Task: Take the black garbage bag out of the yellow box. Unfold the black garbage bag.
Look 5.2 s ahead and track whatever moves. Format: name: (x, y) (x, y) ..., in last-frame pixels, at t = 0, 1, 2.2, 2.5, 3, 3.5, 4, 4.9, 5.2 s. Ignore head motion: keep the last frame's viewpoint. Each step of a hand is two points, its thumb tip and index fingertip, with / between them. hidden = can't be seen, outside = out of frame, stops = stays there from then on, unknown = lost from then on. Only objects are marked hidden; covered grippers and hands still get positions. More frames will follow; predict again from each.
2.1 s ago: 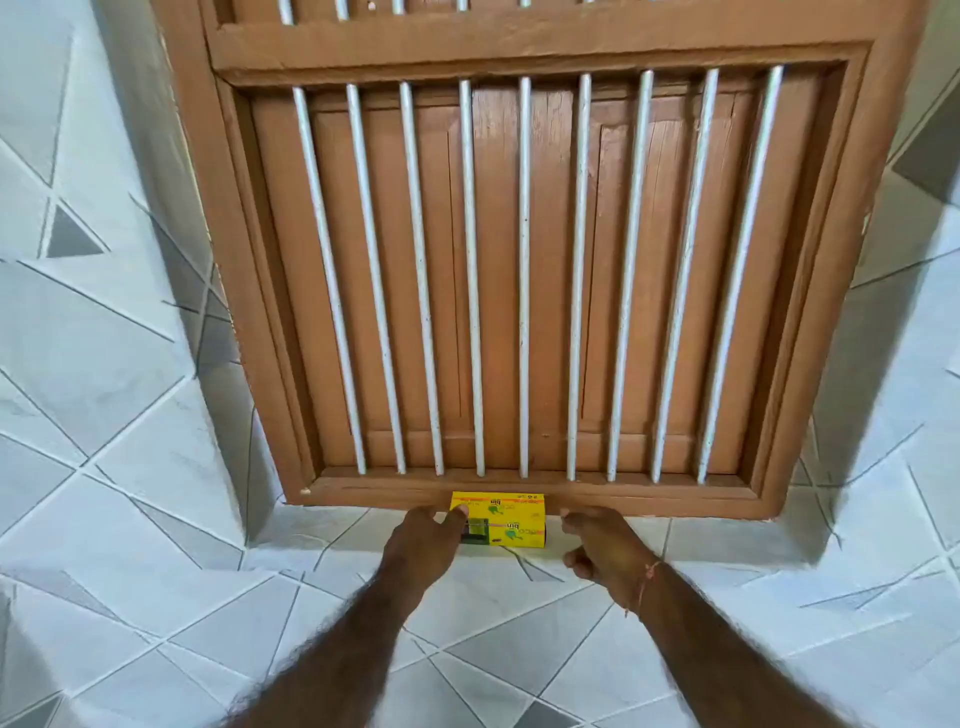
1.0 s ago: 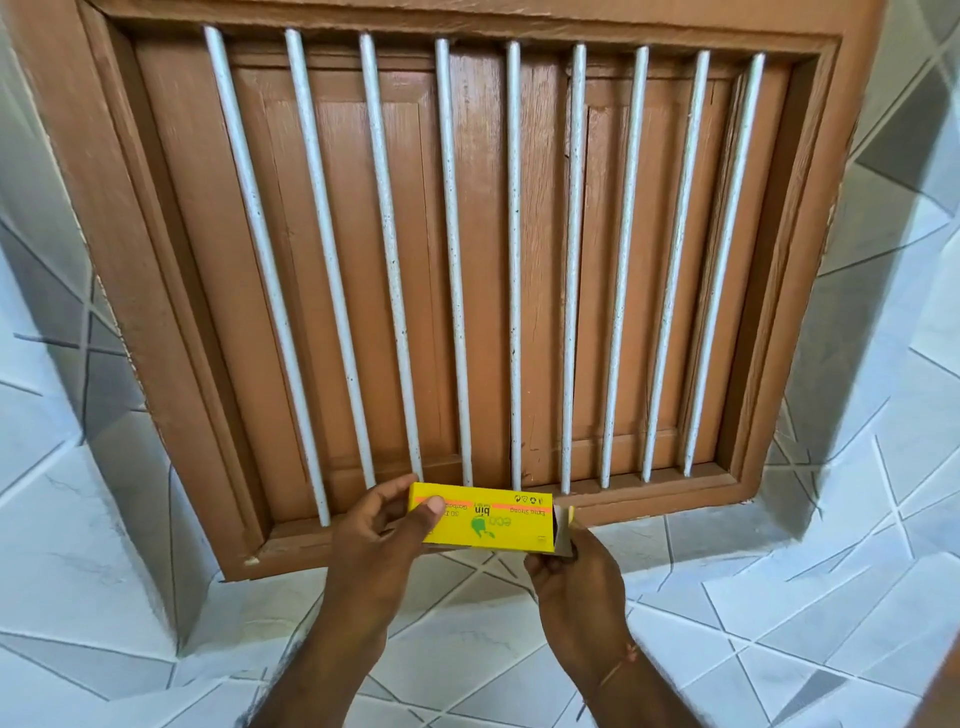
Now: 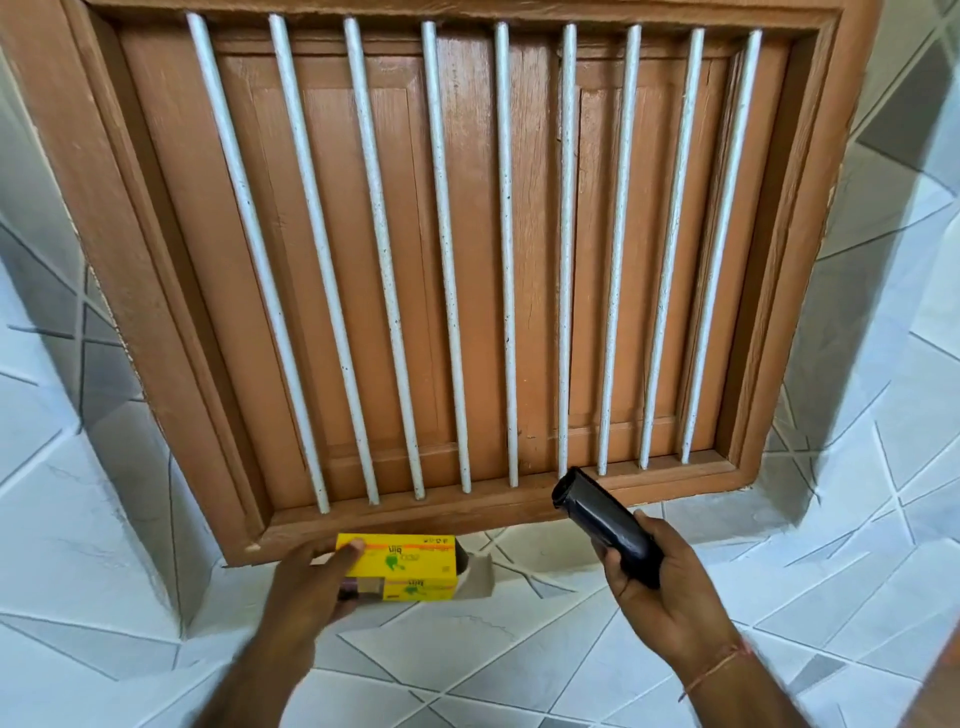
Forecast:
yellow cardboard box: (398, 566) (403, 545) stops
roll of black garbage bags: (609, 525) (515, 570) (589, 564) (561, 559) (578, 534) (587, 582) (600, 607) (738, 534) (682, 567)
black garbage bag: hidden hidden (385, 488) (387, 553) (446, 569) (364, 624) (463, 634) (591, 696) outside
left hand: (362, 545)/(358, 546) (514, 552)/(489, 490) (249, 455)/(253, 447) (281, 457)/(246, 402) (428, 511)/(411, 534) (254, 569)/(197, 586) (502, 554)/(493, 584) (473, 574)/(490, 612) (440, 635)/(431, 595)
right hand: (625, 517)/(613, 514) (535, 532)/(534, 551) (563, 522)/(538, 509) (512, 547)/(494, 511) (533, 516)/(512, 501) (534, 548)/(520, 527) (550, 567)/(535, 542) (714, 458)/(727, 478) (699, 495)/(680, 504)

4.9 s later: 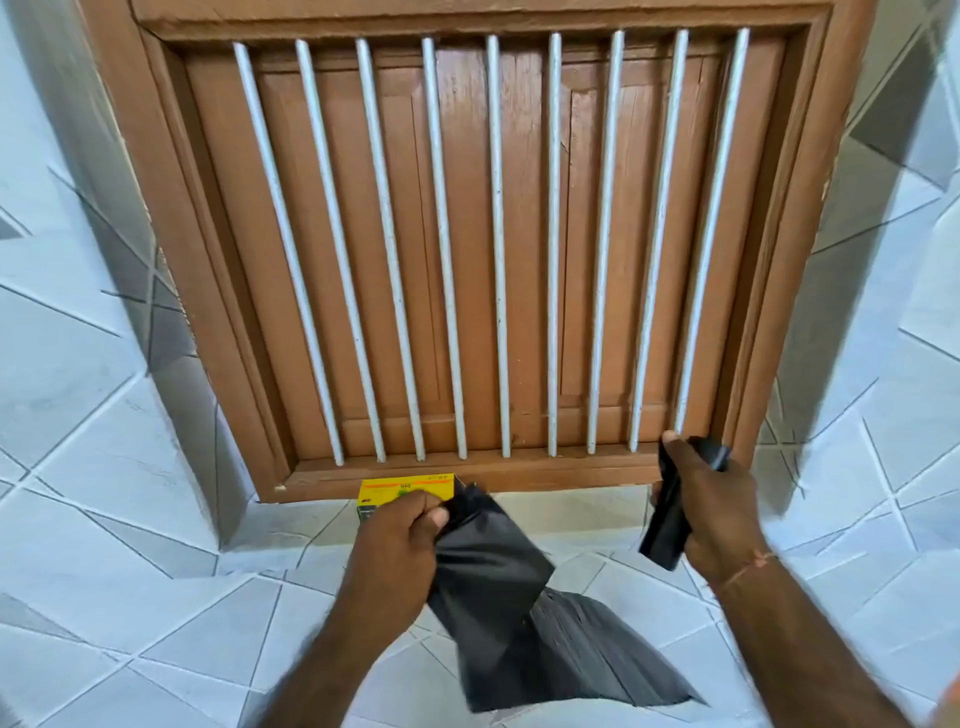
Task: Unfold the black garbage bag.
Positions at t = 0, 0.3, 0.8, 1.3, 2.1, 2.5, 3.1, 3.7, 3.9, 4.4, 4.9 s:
yellow cardboard box: (405, 491) (405, 491) (411, 499) (471, 500) (478, 491) (487, 488) (489, 479) (528, 499) stops
roll of black garbage bags: (678, 503) (630, 530) (566, 522) (524, 433) hidden hidden hidden hidden hidden hidden hidden
black garbage bag: (518, 615) (478, 668) (407, 613) (442, 600) (439, 597) (438, 608) (435, 626) (390, 606) (348, 587) (306, 553) (279, 595)
left hand: (435, 511)/(441, 540) (410, 562)/(410, 533) (435, 502)/(455, 487) (491, 524)/(476, 444) (505, 513)/(488, 450) (508, 510)/(481, 428) (499, 492)/(475, 407) (379, 470)/(367, 442) (358, 447)/(353, 435) (264, 347)/(285, 352) (111, 443)/(131, 433)
right hand: (665, 434)/(675, 453) (651, 468)/(635, 476) (578, 483)/(588, 481) (534, 407)/(558, 404) (487, 483)/(499, 463) (501, 475)/(501, 470) (473, 484)/(475, 477) (565, 488)/(570, 496) (555, 484)/(573, 487) (352, 629)/(356, 614) (410, 622)/(442, 639)

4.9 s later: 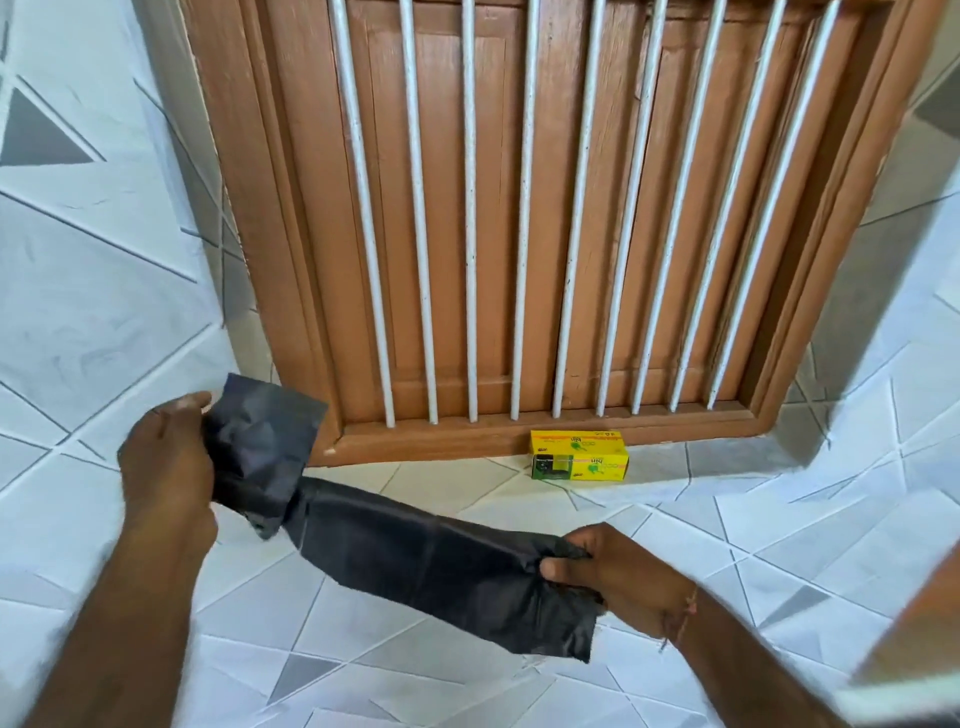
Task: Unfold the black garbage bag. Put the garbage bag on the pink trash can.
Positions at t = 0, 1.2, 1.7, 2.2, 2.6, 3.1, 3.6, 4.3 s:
black garbage bag: (405, 548) outside outside hidden hidden outside outside outside
left hand: (204, 398)/(222, 388) outside outside unknown
right hand: (533, 568)/(563, 582) outside outside unknown

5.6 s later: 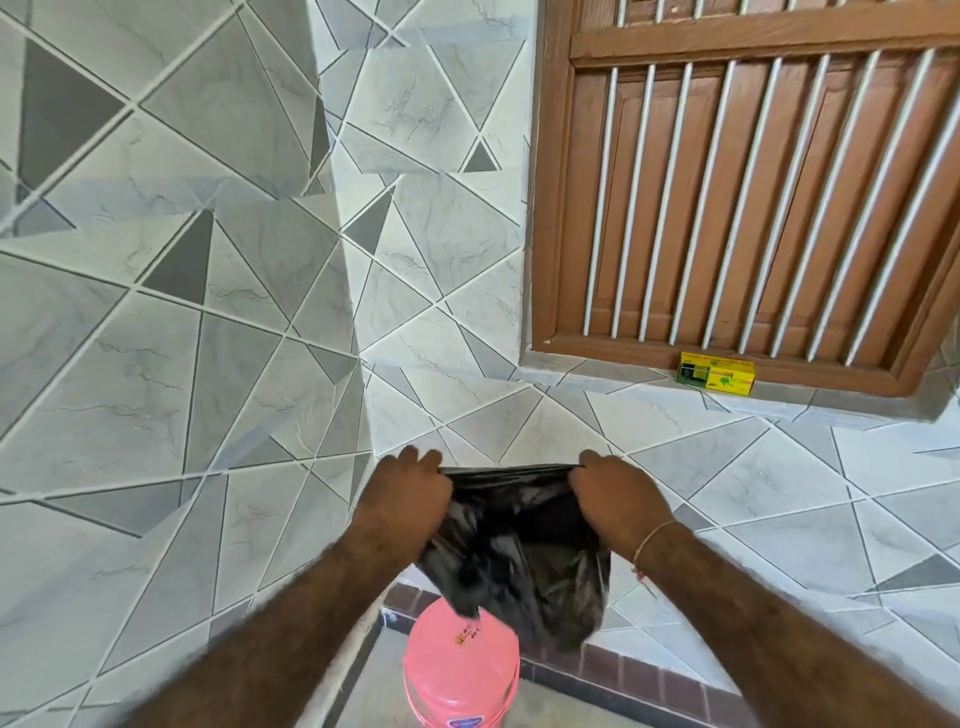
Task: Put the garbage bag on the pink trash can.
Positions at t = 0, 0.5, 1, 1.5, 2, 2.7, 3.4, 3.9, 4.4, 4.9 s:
black garbage bag: (518, 548) (513, 506) (505, 546) (509, 617) (502, 597) (409, 553) (390, 555) (422, 579) (443, 598) (456, 597)
left hand: (426, 496)/(434, 488) (411, 515)/(410, 497) (363, 599)/(378, 586) (388, 603)/(370, 583) (367, 651)/(361, 594) (319, 594)/(314, 542) (315, 590)/(304, 549) (348, 611)/(339, 569) (380, 612)/(376, 582) (408, 624)/(400, 593)
right hand: (584, 481)/(580, 480) (631, 483)/(620, 468) (640, 601)/(659, 609) (634, 568)/(635, 558) (613, 571)/(603, 546) (483, 535)/(485, 508) (454, 545)/(460, 518) (485, 550)/(489, 524) (488, 592)/(494, 556) (494, 607)/(496, 570)

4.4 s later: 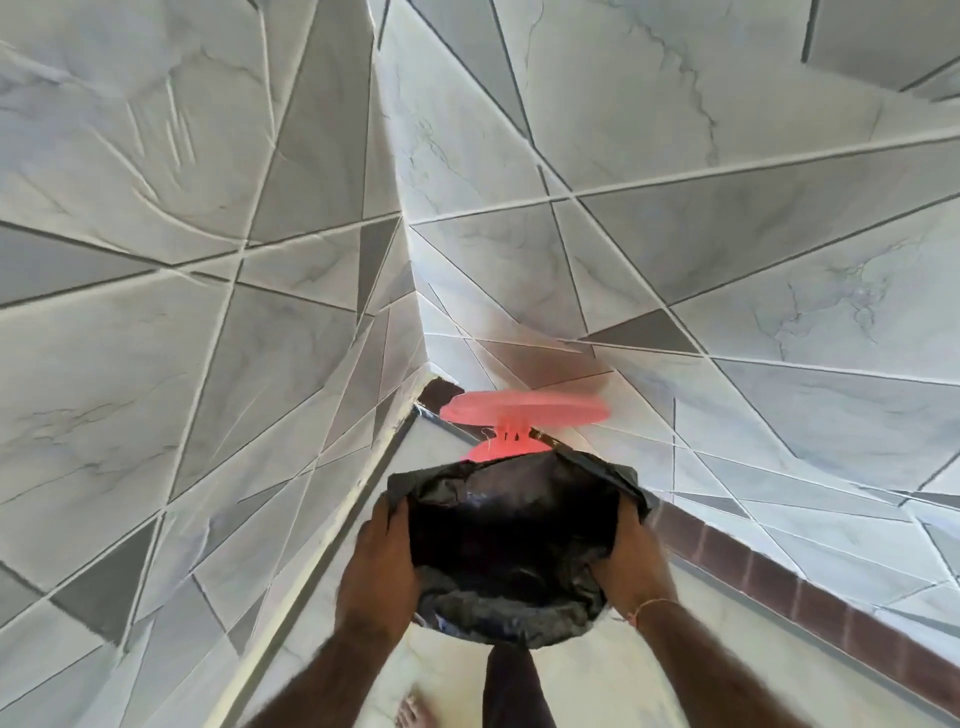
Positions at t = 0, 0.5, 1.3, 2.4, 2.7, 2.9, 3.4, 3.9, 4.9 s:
black garbage bag: (513, 548) (527, 491) (521, 532) (511, 491) (511, 496) (511, 499) (511, 503) (512, 505) (514, 513)
left hand: (401, 549)/(397, 488) (448, 521)/(440, 468) (443, 571)/(435, 521) (476, 442)/(471, 467) (457, 441)/(458, 469) (442, 475)/(446, 497) (429, 507)/(444, 517) (434, 506)/(447, 516) (436, 510)/(449, 517)
right hand: (596, 554)/(613, 481) (586, 528)/(599, 466) (587, 552)/(596, 521) (540, 433)/(550, 455) (563, 444)/(558, 466) (573, 455)/(575, 481) (580, 491)/(585, 500) (602, 521)/(595, 497) (615, 578)/(594, 560)

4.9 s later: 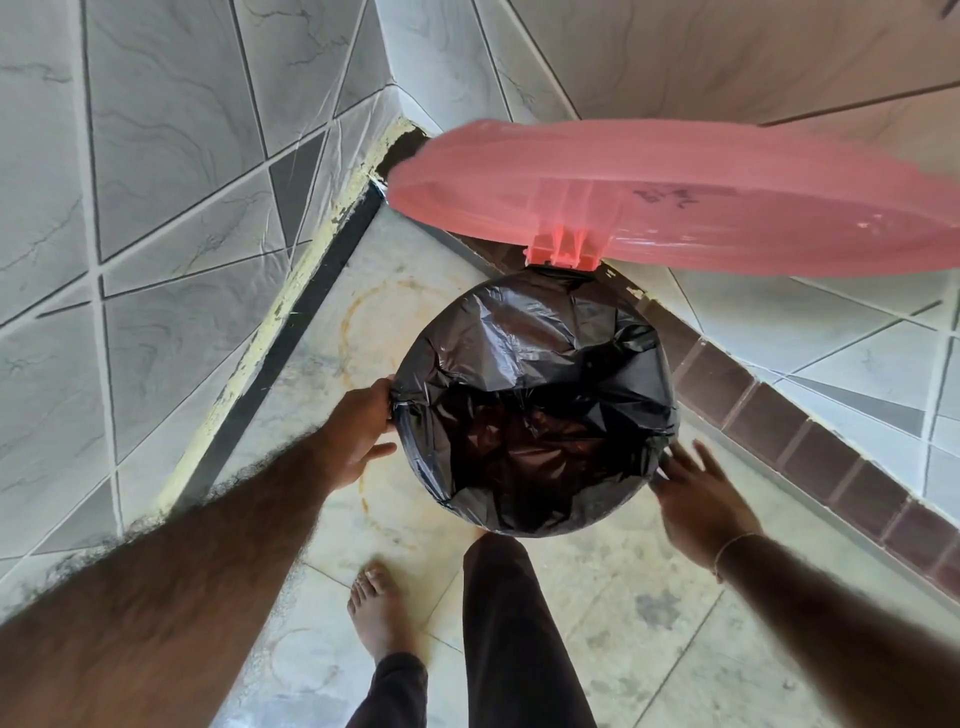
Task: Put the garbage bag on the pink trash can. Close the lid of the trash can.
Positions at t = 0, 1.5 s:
black garbage bag: (534, 402) (535, 460)
pink trash can lid: (672, 197) (631, 234)
left hand: (395, 383)/(417, 396) (341, 157)/(382, 216)
right hand: (681, 510)/(646, 471) (910, 264)/(888, 277)

